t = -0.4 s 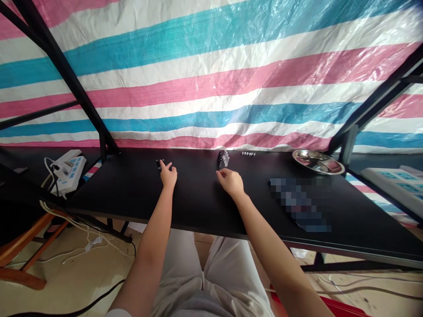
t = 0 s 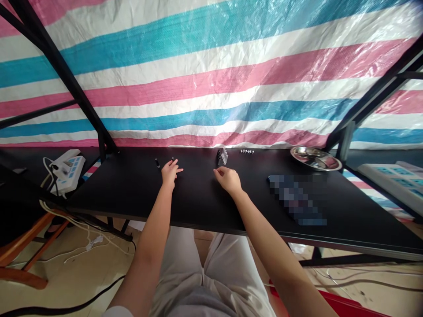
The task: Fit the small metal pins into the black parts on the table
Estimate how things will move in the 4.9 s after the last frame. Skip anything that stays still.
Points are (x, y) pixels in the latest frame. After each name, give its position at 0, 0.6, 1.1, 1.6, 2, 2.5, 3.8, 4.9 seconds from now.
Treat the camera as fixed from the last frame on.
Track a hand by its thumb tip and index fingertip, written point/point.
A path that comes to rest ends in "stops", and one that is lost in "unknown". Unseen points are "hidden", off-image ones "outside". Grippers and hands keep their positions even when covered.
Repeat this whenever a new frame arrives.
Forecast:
small black stick-shaped part: (173, 161) (199, 166) (199, 173) (199, 172) (197, 172) (194, 171) (195, 168) (214, 166)
small silvery pin piece: hidden hidden (203, 174) (208, 172) (207, 171) (205, 171) (204, 173) (225, 165)
left hand: (178, 165)/(174, 158) (197, 171)/(201, 165) (199, 172)/(197, 168) (201, 172)/(200, 169) (198, 170)/(198, 172) (195, 166)/(195, 178) (200, 170)/(198, 170) (220, 168)/(218, 167)
right hand: (215, 171)/(216, 175) (205, 170)/(202, 177) (204, 174)/(205, 174) (210, 169)/(209, 177) (209, 170)/(209, 177) (207, 173)/(205, 171) (207, 175)/(205, 174) (226, 166)/(226, 166)

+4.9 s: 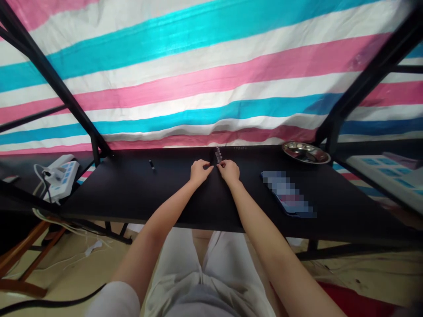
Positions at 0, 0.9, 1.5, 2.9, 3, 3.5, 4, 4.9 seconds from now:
small black stick-shaped part: (151, 164) (151, 164) (151, 164) (195, 173) (195, 173) (195, 172) (194, 174) (190, 172)
small silvery pin piece: (153, 168) (153, 168) hidden (201, 173) (202, 174) (202, 171) (200, 173) (198, 172)
left hand: (212, 167)/(211, 167) (211, 169)/(207, 167) (163, 165)/(142, 164) (196, 175)/(197, 171) (196, 174)/(196, 171) (195, 170)/(193, 175) (192, 167)/(186, 179) (194, 170)/(192, 171)
right hand: (219, 165)/(219, 165) (220, 166)/(221, 164) (226, 163)/(226, 160) (204, 170)/(206, 177) (203, 170)/(206, 177) (203, 169)/(205, 178) (201, 171)/(203, 179) (199, 174)/(198, 172)

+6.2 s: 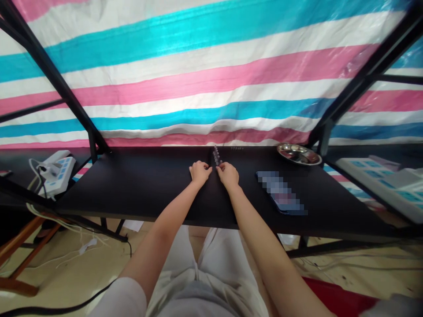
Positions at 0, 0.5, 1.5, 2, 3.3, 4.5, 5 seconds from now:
small black stick-shaped part: (207, 166) (206, 168) (191, 168) (194, 170) (194, 172) (155, 160) (155, 161)
small silvery pin piece: (218, 167) (219, 168) (208, 165) (204, 171) (199, 173) hidden hidden
left hand: (211, 168)/(209, 169) (209, 171)/(206, 165) (189, 169)/(189, 168) (192, 170)/(192, 169) (197, 174)/(197, 171) (158, 163)/(156, 163) (158, 165)/(156, 165)
right hand: (218, 167)/(219, 168) (218, 169)/(221, 168) (210, 169)/(210, 171) (205, 173)/(205, 174) (200, 175)/(201, 176) (199, 175)/(196, 172) (203, 171)/(200, 170)

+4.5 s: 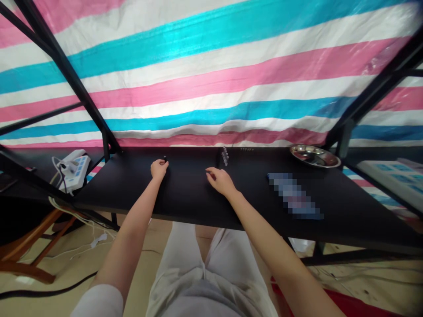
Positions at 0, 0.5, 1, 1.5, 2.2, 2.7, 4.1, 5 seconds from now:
small black stick-shaped part: hidden hidden hidden hidden (197, 167) (197, 168) (208, 168) (205, 172)
small silvery pin piece: (226, 163) (226, 163) (226, 163) (226, 163) (227, 164) (226, 164) (216, 168) (210, 172)
left hand: (167, 162)/(165, 162) (167, 164)/(165, 164) (194, 167)/(193, 157) (216, 168)/(221, 159) (196, 168)/(197, 166) (197, 169)/(197, 167) (203, 175)/(208, 163) (206, 174)/(205, 172)
right hand: (208, 174)/(205, 171) (212, 171)/(209, 169) (239, 166)/(233, 163) (233, 168)/(231, 166) (225, 166)/(227, 165) (225, 165)/(225, 167) (216, 170)/(216, 171) (212, 173)/(211, 174)

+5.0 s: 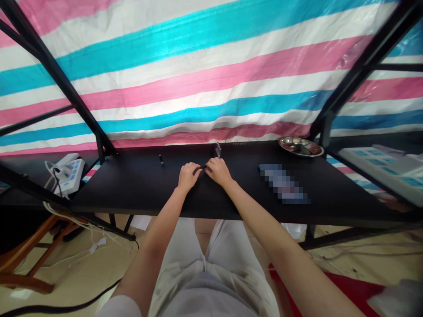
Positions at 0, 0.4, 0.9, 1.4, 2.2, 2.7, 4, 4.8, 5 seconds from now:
small black stick-shaped part: (200, 167) (202, 163) (167, 155) stops
small silvery pin piece: (205, 167) (205, 164) (167, 160) stops
small silvery pin piece: hidden hidden hidden hidden hidden (219, 154) (219, 154) (206, 159) (206, 159)
left hand: (201, 170)/(201, 168) (200, 164)/(200, 164) (165, 154)/(166, 153) (163, 155)/(164, 155) (163, 156)/(164, 155) (203, 160)/(206, 152) (197, 161)/(196, 161) (192, 161)/(191, 160) (193, 161)/(192, 160)
right hand: (207, 168)/(206, 169) (206, 167)/(205, 166) (206, 166)/(205, 168) (206, 167)/(205, 169) (207, 166)/(206, 168) (219, 161)/(218, 161) (214, 163)/(215, 157) (212, 159)/(210, 159) (213, 158)/(212, 158)

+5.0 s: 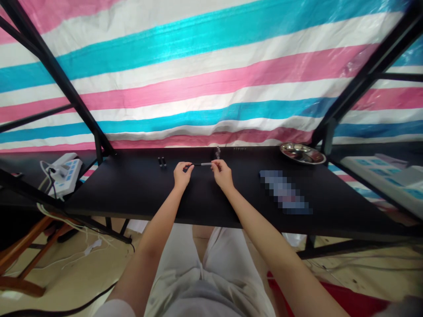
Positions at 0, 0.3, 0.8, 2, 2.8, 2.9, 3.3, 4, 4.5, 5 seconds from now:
small black stick-shaped part: (194, 165) (194, 166) (199, 167) (170, 160) stops
small black stick-shaped part: hidden hidden hidden hidden hidden hidden hidden (214, 154) (208, 157) (192, 165)
small silvery pin piece: (206, 164) (206, 166) (209, 165) (171, 163) stops
left hand: (192, 166)/(192, 165) (193, 166)/(194, 165) (198, 169)/(198, 169) (168, 156)/(169, 158) (166, 157)/(167, 158) (166, 157)/(167, 158) (168, 156)/(169, 155) (208, 160)/(214, 150) (208, 158)/(208, 157) (192, 163)/(190, 167)
right hand: (213, 164)/(212, 163) (213, 164)/(211, 163) (212, 164)/(211, 164) (209, 170)/(205, 170) (209, 170)/(206, 170) (209, 170)/(206, 169) (209, 170)/(206, 169) (218, 168)/(215, 167) (219, 168)/(215, 166) (212, 165)/(215, 158)

